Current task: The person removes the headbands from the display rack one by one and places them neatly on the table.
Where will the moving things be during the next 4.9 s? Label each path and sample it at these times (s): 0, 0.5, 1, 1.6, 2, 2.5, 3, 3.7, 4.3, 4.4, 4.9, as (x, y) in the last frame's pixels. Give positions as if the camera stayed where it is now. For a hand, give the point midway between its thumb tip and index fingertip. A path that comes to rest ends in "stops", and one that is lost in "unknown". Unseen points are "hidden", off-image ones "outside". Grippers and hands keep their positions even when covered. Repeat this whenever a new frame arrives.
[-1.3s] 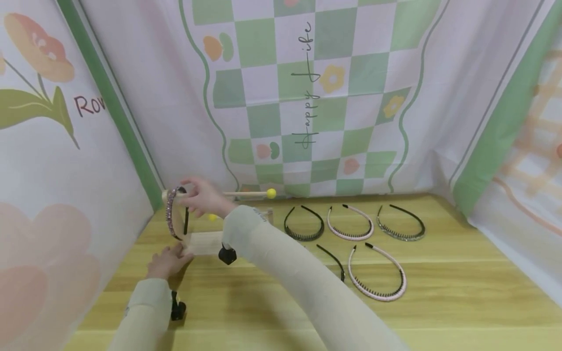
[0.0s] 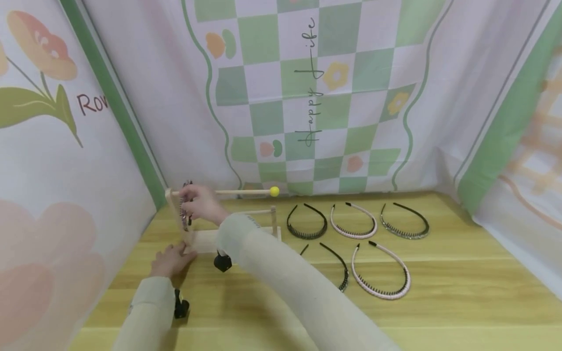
purple beaded toothed headband: (187, 205) (195, 192) (203, 181) (221, 178) (242, 176) (263, 170) (286, 169) (326, 176) (364, 192) (372, 194) (399, 209)
right hand: (191, 201) (201, 188) (211, 175) (231, 171) (253, 167) (276, 164) (300, 162) (343, 169) (384, 183) (390, 185) (418, 201)

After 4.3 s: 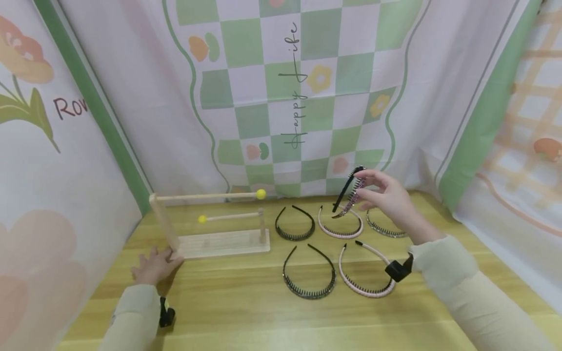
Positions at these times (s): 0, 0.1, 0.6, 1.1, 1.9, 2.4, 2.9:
purple beaded toothed headband: (349, 192) (356, 194) (382, 208) (405, 224) (427, 244) (420, 254) hidden
right hand: (367, 183) (373, 185) (400, 200) (422, 216) (443, 249) (442, 268) unknown

